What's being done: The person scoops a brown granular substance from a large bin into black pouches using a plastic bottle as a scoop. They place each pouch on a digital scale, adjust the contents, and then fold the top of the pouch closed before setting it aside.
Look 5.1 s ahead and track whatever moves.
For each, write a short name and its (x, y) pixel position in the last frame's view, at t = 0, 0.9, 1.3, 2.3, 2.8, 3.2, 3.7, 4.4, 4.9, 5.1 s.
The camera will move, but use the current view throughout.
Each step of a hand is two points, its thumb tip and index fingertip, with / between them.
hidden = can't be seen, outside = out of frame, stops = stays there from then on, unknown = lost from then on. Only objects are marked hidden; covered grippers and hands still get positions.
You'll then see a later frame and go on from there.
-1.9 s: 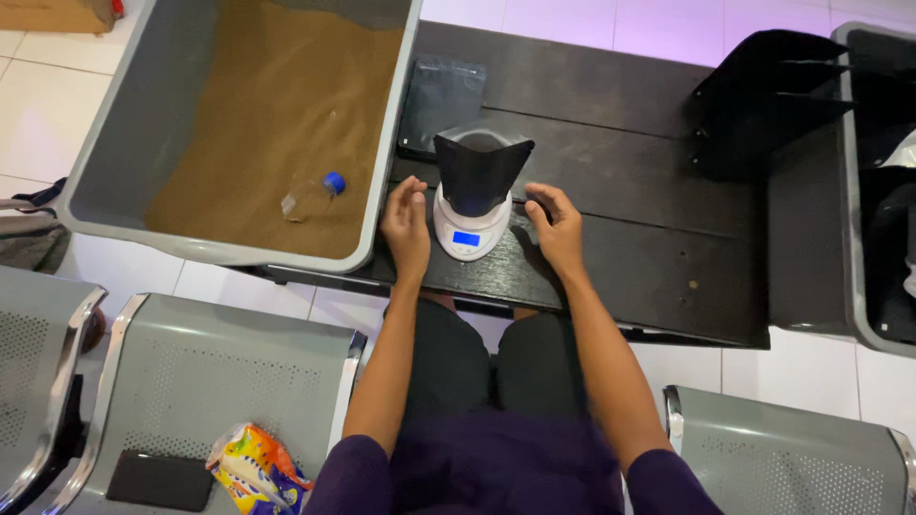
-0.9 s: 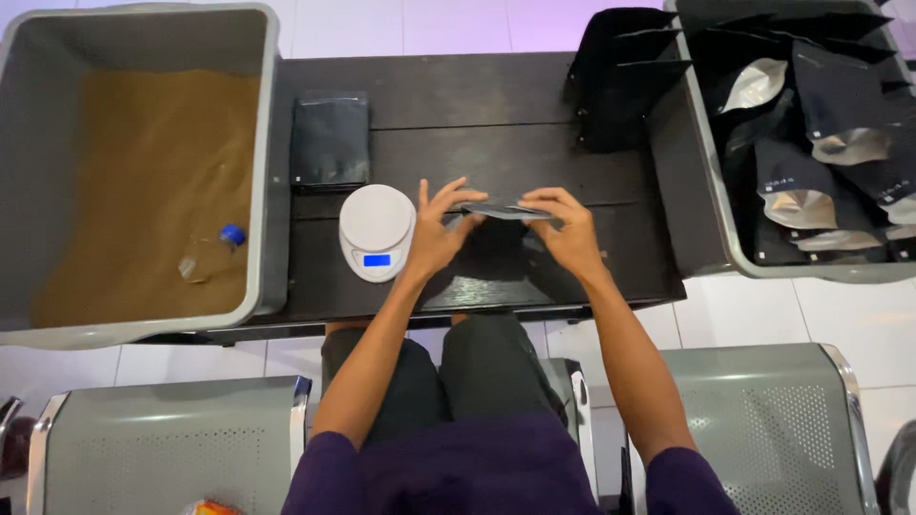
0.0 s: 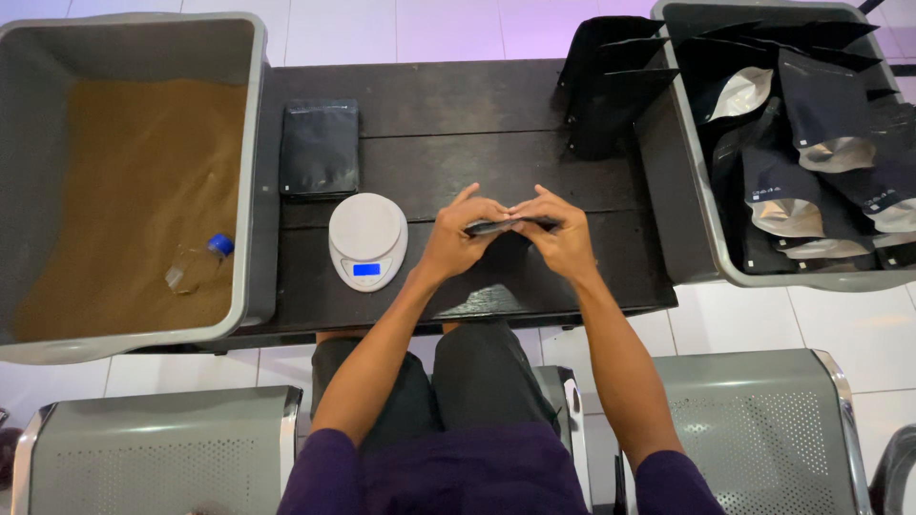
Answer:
black stand-up pouch: (511, 229) (512, 248) (523, 237) (623, 150) (605, 142) stops
black stand-up pouch: (319, 146) (319, 146) (319, 146) (319, 146) (319, 146) (314, 135) (316, 112) (426, 174) (436, 150) (434, 155)
left hand: (512, 227)/(508, 220) (509, 268)/(504, 229) (510, 265)/(502, 240) (594, 180)/(584, 142) (430, 182)/(411, 152) (341, 238)/(326, 213) (328, 231)/(331, 211) (415, 182)/(368, 151) (451, 214)/(425, 169) (447, 213)/(427, 171)
right hand: (507, 223)/(513, 218) (508, 267)/(519, 227) (516, 258)/(548, 220) (595, 207)/(618, 180) (431, 171)/(426, 149) (322, 187)/(311, 146) (346, 133)/(339, 123) (480, 180)/(467, 165) (435, 241)/(437, 186) (439, 235)/(442, 187)

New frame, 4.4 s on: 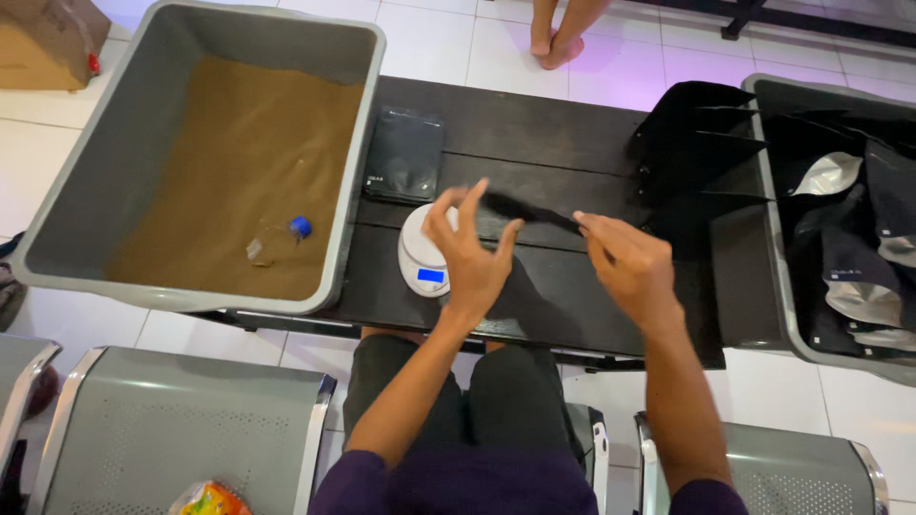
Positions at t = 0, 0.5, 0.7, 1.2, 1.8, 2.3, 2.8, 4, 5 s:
black stand-up pouch: (530, 213) (546, 193) (542, 197) (531, 204) (521, 182) (551, 201) (524, 231) (512, 232) (37, 169)
clear bottle scoop with blue cap: (278, 240) (278, 240) (278, 240) (278, 240) (278, 240) (278, 240) (278, 240) (278, 240) (249, 223)
left hand: (520, 220)/(486, 184) (552, 256)/(529, 208) (547, 254)/(531, 210) (517, 248)/(522, 213) (563, 236)/(577, 210) (495, 191)/(478, 161) (478, 194)/(467, 192) (436, 248)/(433, 227) (9, 200)/(34, 153)
right hand: (585, 228)/(576, 213) (534, 279)/(543, 227) (537, 275)/(546, 229) (569, 244)/(568, 256) (582, 256)/(562, 224) (581, 296)/(584, 243) (556, 305)/(553, 268) (568, 269)/(564, 272) (277, 241)/(266, 221)

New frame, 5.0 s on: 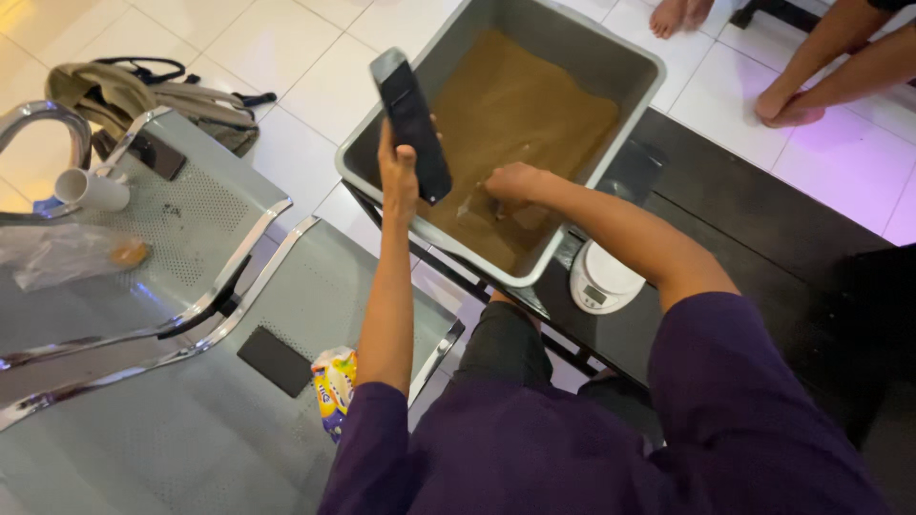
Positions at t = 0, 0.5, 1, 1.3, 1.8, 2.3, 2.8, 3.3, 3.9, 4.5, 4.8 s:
black stand-up pouch: (412, 126) (451, 108) (472, 122) (485, 137) (479, 134) (439, 111) (437, 110) (440, 112) stops
clear bottle scoop with blue cap: (494, 203) (519, 178) (527, 191) (566, 103) (527, 88) (538, 97) (523, 33) (491, 101) (502, 148) (526, 170) (505, 171)
left hand: (403, 153)/(409, 108) (469, 138)/(431, 84) (478, 165)/(443, 101) (483, 174)/(464, 116) (483, 172)/(456, 117) (466, 138)/(411, 104) (463, 138)/(408, 106) (464, 137)/(411, 105) stops
right hand: (501, 223)/(497, 200) (539, 171)/(542, 168) (542, 196)/(534, 190) (596, 112)/(577, 93) (556, 91)/(536, 69) (547, 96)/(540, 88) (536, 47)/(534, 27) (512, 108)/(501, 101) (527, 150)/(509, 142) (550, 178)/(536, 157) (516, 176)/(519, 166)

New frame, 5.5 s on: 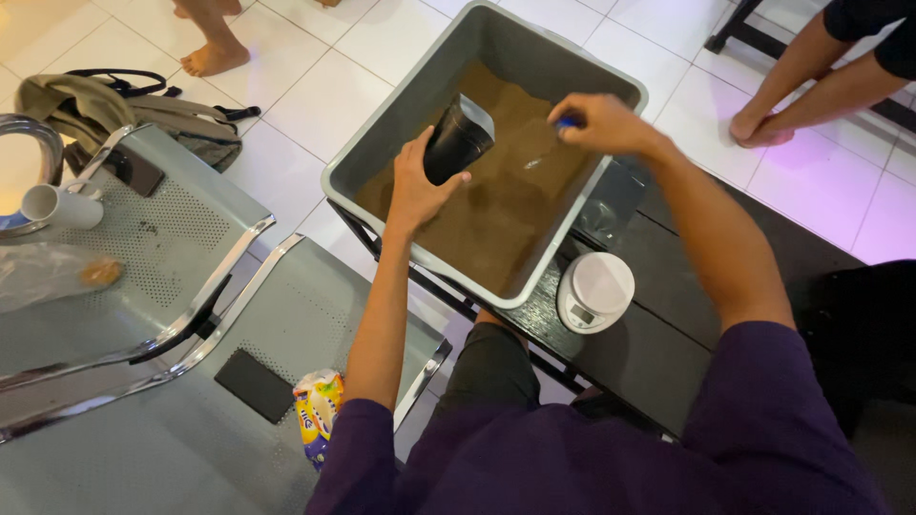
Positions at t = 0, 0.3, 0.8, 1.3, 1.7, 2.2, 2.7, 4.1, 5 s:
black stand-up pouch: (458, 140) (468, 154) (468, 157) (449, 133) (456, 139) (462, 152) (459, 142) (460, 154) (457, 147)
clear bottle scoop with blue cap: (545, 134) (538, 103) (511, 111) (486, 216) (522, 171) (519, 96) (542, 105) (507, 101) (510, 182)
left hand: (466, 174)/(433, 127) (473, 188)/(446, 137) (474, 190)/(448, 140) (466, 172)/(421, 124) (470, 176)/(432, 126) (469, 184)/(443, 136) (467, 175)/(436, 129) (468, 186)/(446, 141) (470, 180)/(437, 133)
right hand: (564, 134)/(550, 122) (565, 97)/(553, 82) (535, 112)/(519, 87) (502, 219)/(493, 202) (538, 170)/(523, 157) (553, 85)/(531, 69) (563, 100)/(557, 98) (533, 99)/(516, 75) (517, 181)/(510, 169)

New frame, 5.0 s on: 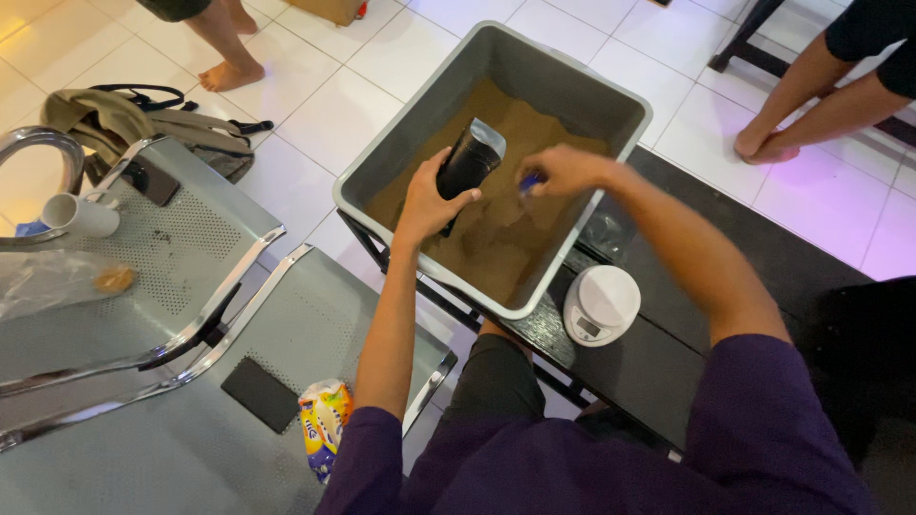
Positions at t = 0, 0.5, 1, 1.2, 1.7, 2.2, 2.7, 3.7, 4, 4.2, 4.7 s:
black stand-up pouch: (469, 160) (472, 165) (471, 161) (472, 161) (473, 162) (473, 167) (472, 155) (648, 276) (630, 277) (627, 278) (623, 281)
clear bottle scoop with blue cap: (521, 195) (529, 106) (551, 131) (526, 221) (550, 167) (521, 122) (536, 206) (512, 242) stops
left hand: (482, 192)/(450, 147) (480, 194)/(457, 150) (480, 188)/(453, 147) (485, 194)/(452, 148) (486, 196)/(454, 149) (482, 195)/(459, 152) (484, 186)/(455, 139) (644, 290)/(636, 252) (622, 288)/(614, 254) (617, 288)/(609, 254) (552, 283)/(552, 267)
right hand: (528, 194)/(521, 182) (559, 99)/(545, 76) (574, 128)/(562, 118) (547, 221)/(541, 219) (567, 168)/(554, 154) (547, 123)/(533, 102) (546, 208)/(547, 190) (657, 300)/(657, 294) (643, 300)/(647, 294) (639, 303)/(646, 299) (672, 323)/(673, 317)

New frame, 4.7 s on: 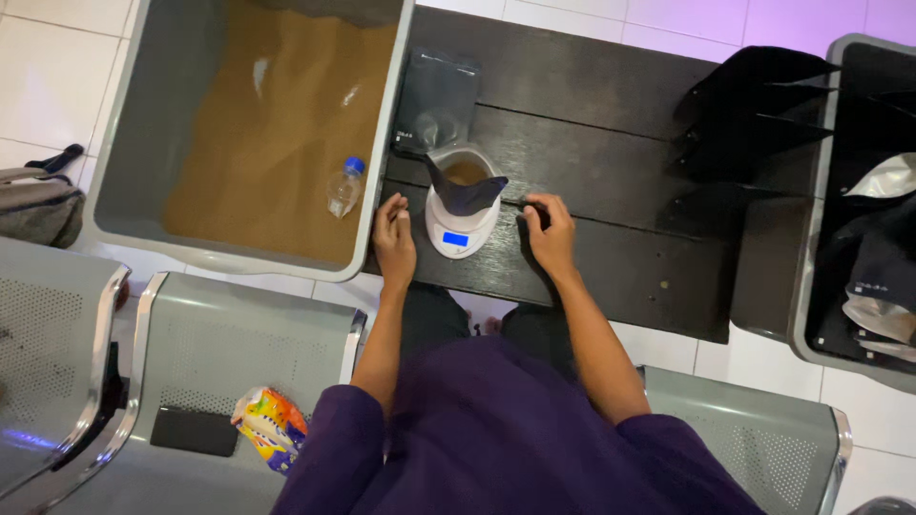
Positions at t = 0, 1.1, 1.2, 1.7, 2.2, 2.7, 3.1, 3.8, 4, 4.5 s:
black stand-up pouch: (465, 183) (445, 187) (437, 190) (389, 196) (391, 189) (440, 186) (470, 188) stops
left hand: (404, 213)/(398, 196) (426, 197)/(431, 194) (425, 207)/(428, 205) (414, 216)/(417, 211) (407, 213)/(407, 205) (406, 200)/(405, 196) (416, 193)/(419, 171) (409, 203)/(403, 181) stops
right hand: (527, 205)/(526, 199) (464, 238)/(487, 194) (455, 245)/(490, 194) (419, 230)/(444, 184) (427, 222)/(453, 176) (445, 227)/(467, 189) (468, 221)/(500, 178) (496, 214)/(502, 204) stops

